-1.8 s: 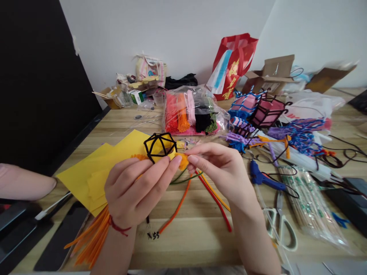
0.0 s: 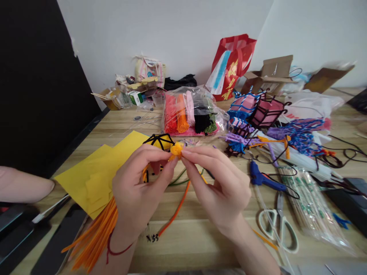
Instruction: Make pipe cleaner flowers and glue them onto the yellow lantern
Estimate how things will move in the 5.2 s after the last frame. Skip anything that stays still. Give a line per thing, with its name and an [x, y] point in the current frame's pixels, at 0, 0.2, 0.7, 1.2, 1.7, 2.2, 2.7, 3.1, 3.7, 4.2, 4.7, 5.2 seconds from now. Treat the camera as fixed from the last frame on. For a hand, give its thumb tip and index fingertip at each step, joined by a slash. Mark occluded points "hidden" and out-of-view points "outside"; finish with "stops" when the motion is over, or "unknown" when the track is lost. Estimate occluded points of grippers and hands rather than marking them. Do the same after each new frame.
yellow-orange pipe cleaner flower: [177, 150] [177, 149] [170, 155] [177, 162] [176, 154] [172, 161] [175, 169] [177, 164] [178, 156] [178, 155] [171, 160] [174, 152]
left hand: [175, 161]/[176, 162] [174, 161]/[173, 161] [165, 156]/[165, 158] [179, 170]/[178, 152] [165, 162]/[170, 159] [163, 161]/[167, 159] [164, 179]/[175, 168] [163, 172]/[181, 163] [173, 167]/[174, 169] [176, 162]/[168, 168] [179, 168]/[163, 175] [168, 162]/[169, 160]
right hand: [188, 164]/[179, 158] [188, 164]/[179, 156] [182, 166]/[174, 162] [181, 167]/[180, 157] [179, 166]/[185, 156] [182, 169]/[178, 164] [178, 168]/[180, 163] [183, 163]/[182, 160] [194, 170]/[181, 160] [192, 172]/[179, 164] [188, 177]/[175, 166] [186, 162]/[180, 160]

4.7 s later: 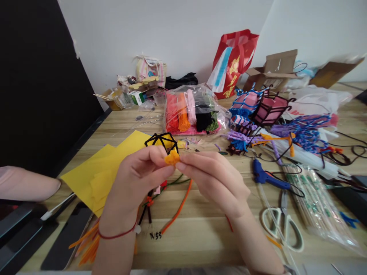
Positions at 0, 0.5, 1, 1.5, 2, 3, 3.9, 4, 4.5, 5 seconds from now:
yellow-orange pipe cleaner flower: [172, 158] [175, 151] [178, 153] [178, 152] [183, 155] [180, 154] [178, 157] [177, 156] [179, 150] [177, 159]
left hand: [180, 166]/[165, 173] [169, 160]/[170, 158] unknown
right hand: [190, 175]/[176, 164] [187, 161]/[181, 159] [186, 159]/[183, 155] [184, 156]/[185, 152] [183, 162]/[187, 151] [184, 157]/[183, 162] [182, 158]/[186, 156] [183, 159]/[185, 155] [188, 165]/[182, 158] [182, 160]/[181, 156]

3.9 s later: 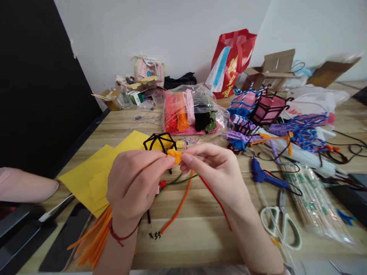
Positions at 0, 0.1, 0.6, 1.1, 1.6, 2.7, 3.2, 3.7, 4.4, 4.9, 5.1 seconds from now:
yellow-orange pipe cleaner flower: [175, 157] [175, 156] [176, 150] [174, 159] [175, 160] [166, 168] [161, 181] [168, 161] [171, 157] [173, 150] [175, 146]
left hand: [160, 165]/[176, 162] [162, 162]/[175, 160] [171, 157]/[169, 160] [184, 172]/[172, 143] [170, 167]/[178, 152] [194, 182]/[190, 151] [193, 181]/[204, 176] [172, 167]/[179, 160] [162, 153]/[166, 155] [168, 153]/[171, 147] [172, 152]/[170, 137]
right hand: [180, 158]/[183, 156] [180, 159]/[182, 155] [185, 165]/[178, 158] [179, 160]/[178, 156] [178, 159]/[177, 157] [164, 172]/[163, 176] [164, 172]/[161, 170] [170, 159]/[173, 166] [175, 151]/[180, 156] [169, 156]/[173, 150] [178, 149]/[175, 148]

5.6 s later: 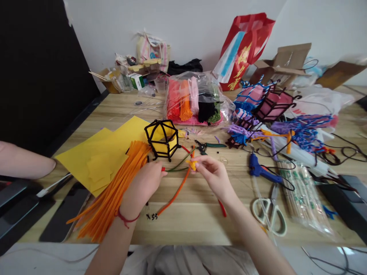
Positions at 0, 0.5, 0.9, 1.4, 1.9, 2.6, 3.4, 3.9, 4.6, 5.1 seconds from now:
yellow-orange pipe cleaner flower: [193, 165] [188, 179] [194, 189] [206, 177] [206, 177] [208, 180] [205, 177] [203, 181] [206, 188] [206, 191]
green pipe cleaner stem with flowers: [172, 170] [175, 166] [179, 165] [189, 171] [195, 173] [197, 176] [196, 174] [196, 174] [202, 179] [202, 183]
left hand: [164, 171]/[162, 176] [168, 172]/[166, 174] [170, 175]/[170, 171] [185, 181]/[184, 179] [186, 185]/[190, 178] [181, 189]/[197, 183] [193, 184]/[194, 184] [193, 180]/[195, 181] [190, 185]/[200, 184] [195, 188]/[204, 183]
right hand: [194, 164]/[192, 163] [188, 182]/[188, 178] [199, 193]/[195, 187] [210, 184]/[209, 177] [209, 181]/[207, 175] [208, 181]/[207, 176] [204, 178]/[204, 172] [202, 185]/[202, 175] [201, 189]/[204, 180] [203, 192]/[206, 184]

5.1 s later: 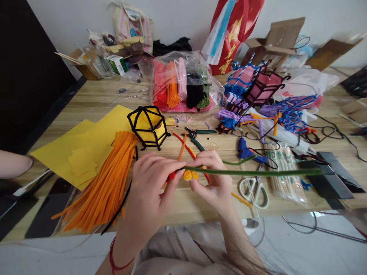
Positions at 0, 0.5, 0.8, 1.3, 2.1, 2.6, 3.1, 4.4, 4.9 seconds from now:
yellow-orange pipe cleaner flower: [190, 175] [189, 174] [188, 176] [180, 169] [182, 160] [179, 180] [184, 175] [174, 161] [176, 162]
green pipe cleaner stem with flowers: [187, 168] [187, 168] [187, 169] [186, 163] [189, 159] [188, 175] [191, 171] [181, 160] [183, 164]
left hand: [178, 173]/[187, 167] [175, 172]/[184, 171] [174, 175]/[186, 172] [173, 165]/[175, 161] [182, 165]/[178, 166] [178, 174]/[178, 176] [177, 171]/[179, 174] [176, 165]/[173, 167] [180, 167]/[175, 170]
right hand: [188, 176]/[189, 168] [188, 176]/[197, 174] [191, 178]/[195, 174] [196, 184]/[193, 170] [191, 161]/[189, 163] [190, 176]/[185, 174] [186, 165]/[194, 178] [192, 155]/[192, 163] [187, 170]/[183, 168]

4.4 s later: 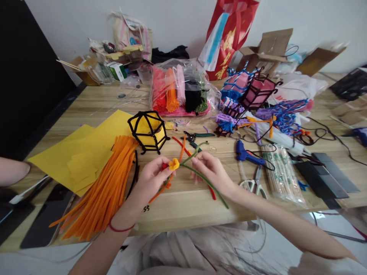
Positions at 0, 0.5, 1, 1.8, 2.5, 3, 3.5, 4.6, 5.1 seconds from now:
yellow-orange pipe cleaner flower: [174, 164] [176, 165] [173, 164] [182, 162] [182, 173] [180, 175] [172, 170] [173, 172] hidden
green pipe cleaner stem with flowers: [181, 163] [183, 167] [180, 165] [187, 160] [184, 170] [181, 170] [179, 168] [176, 172] [174, 166]
left hand: [176, 168]/[173, 170] [180, 170]/[176, 173] [176, 167]/[173, 170] [177, 175]/[178, 156] [170, 173]/[167, 162] [157, 154]/[158, 154] [172, 166]/[175, 163] [175, 165]/[173, 166] [170, 161]/[166, 164]
right hand: [192, 158]/[192, 165] [187, 173]/[184, 171] [188, 164]/[191, 169] [192, 158]/[191, 158] [196, 157]/[195, 161] [189, 172]/[187, 160] [184, 174]/[186, 167] [177, 173]/[182, 173] [180, 167]/[177, 164]

